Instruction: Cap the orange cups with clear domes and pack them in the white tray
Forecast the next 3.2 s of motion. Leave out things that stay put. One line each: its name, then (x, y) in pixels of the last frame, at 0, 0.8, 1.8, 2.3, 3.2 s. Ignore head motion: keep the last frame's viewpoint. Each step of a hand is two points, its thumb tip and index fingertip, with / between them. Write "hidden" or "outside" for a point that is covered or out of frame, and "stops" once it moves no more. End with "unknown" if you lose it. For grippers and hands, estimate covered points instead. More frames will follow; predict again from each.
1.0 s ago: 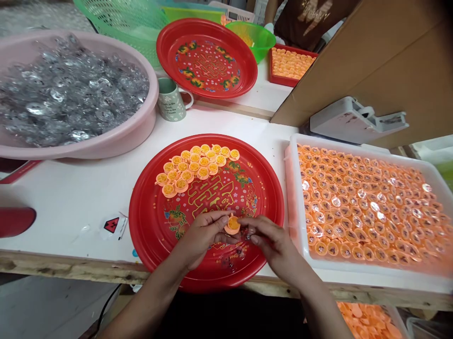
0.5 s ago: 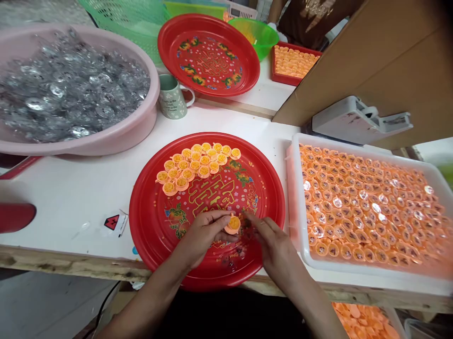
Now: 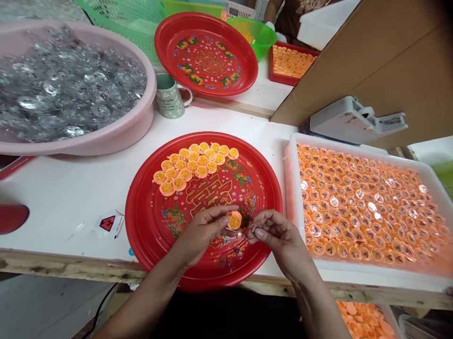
orange cup with yellow insert: (234, 220) (236, 228) (240, 222) (245, 226) (245, 226)
clear plastic dome: (251, 230) (246, 226) (242, 223) (245, 228) (245, 229)
left hand: (234, 219)/(239, 209) (239, 222)/(242, 218) (246, 223)/(246, 212) (247, 232)/(251, 215) (241, 233)/(253, 222)
right hand: (255, 228)/(254, 219) (250, 226)/(241, 220) (246, 224)/(249, 222) (253, 229)/(253, 231) (258, 236)/(254, 225)

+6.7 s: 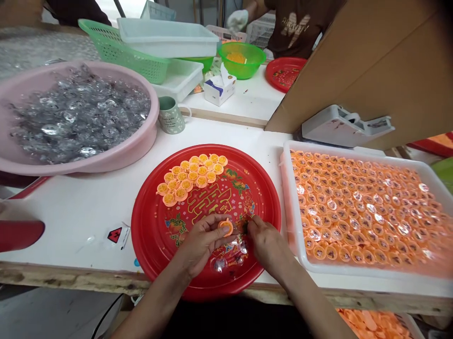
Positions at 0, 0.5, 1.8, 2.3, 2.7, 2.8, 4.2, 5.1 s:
orange cup with yellow insert: (226, 228) (226, 228) (228, 232) (229, 230) (234, 231) (234, 231) (233, 227) (240, 230)
left hand: (230, 224)/(229, 219) (226, 217)/(233, 216) (232, 223)/(234, 222) (232, 224)/(233, 220) (237, 224)/(239, 222) (237, 224)/(238, 222) (233, 221)/(235, 220) (243, 239)/(246, 226)
right hand: (257, 234)/(249, 236) (256, 241)/(230, 224) (254, 241)/(236, 229) (259, 234)/(249, 229) (250, 231)/(246, 226) (249, 231)/(247, 227) (253, 234)/(254, 227) (248, 234)/(250, 234)

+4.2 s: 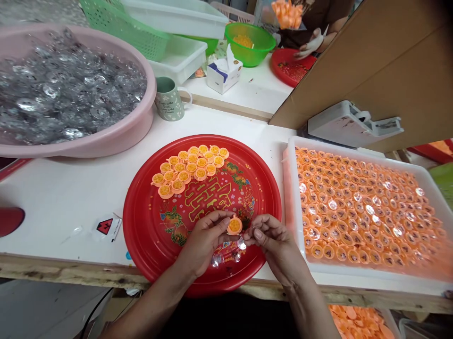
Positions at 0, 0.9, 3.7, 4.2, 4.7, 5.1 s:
orange cup with yellow insert: (166, 191) (166, 191) (236, 219) (233, 238) (199, 222) (206, 224)
left hand: (233, 218)/(235, 217) (242, 236)/(246, 223) (254, 225)/(249, 215) (234, 246)/(237, 230) (204, 228)/(205, 215) (208, 231)/(213, 215)
right hand: (254, 232)/(254, 225) (248, 231)/(249, 231) (401, 243)/(397, 242) (246, 234)/(244, 237) (235, 246)/(226, 251) (222, 250)/(214, 258)

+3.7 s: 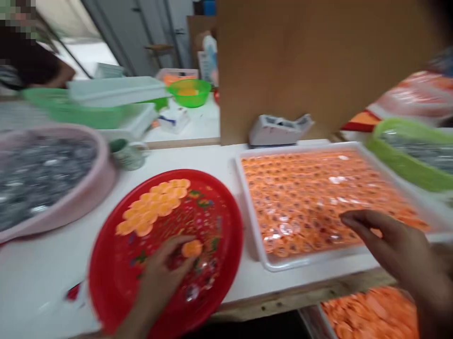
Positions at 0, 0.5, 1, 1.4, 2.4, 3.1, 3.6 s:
orange cup with yellow insert: (192, 249) (186, 269) (154, 264) (157, 265) (160, 259) (171, 261) (175, 252)
left hand: (198, 249)/(194, 241) (184, 277)/(185, 260) (154, 269)/(156, 255) (155, 271)/(161, 253) (157, 261)/(162, 249) (172, 264)/(176, 251) (170, 249)/(174, 248)
right hand: (333, 220)/(332, 219) (199, 260)/(199, 265) (197, 277)/(186, 287) (184, 287)/(176, 299) (190, 264)/(192, 270) (186, 260)/(185, 258) (183, 263)/(190, 265)

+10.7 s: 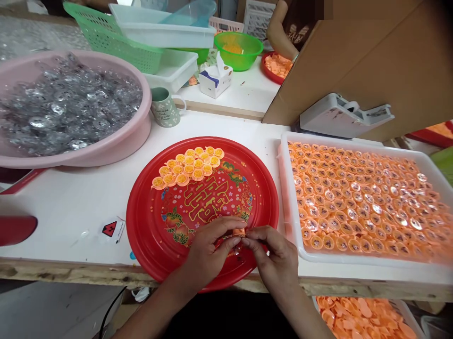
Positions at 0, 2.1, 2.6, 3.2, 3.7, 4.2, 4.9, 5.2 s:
orange cup with yellow insert: (239, 231) (392, 218) hidden hidden hidden hidden hidden hidden
orange cup with yellow insert: (159, 183) hidden hidden (225, 220) (216, 224) (218, 222) (224, 225) (232, 236)
clear plastic dome: (239, 234) (428, 221) hidden hidden hidden hidden hidden hidden
right hand: (249, 238)/(246, 240) (424, 220)/(414, 216) outside (287, 244)/(272, 230) (256, 237)/(243, 232) (239, 248)/(227, 243) (237, 244)/(239, 237) (241, 239)/(240, 239)

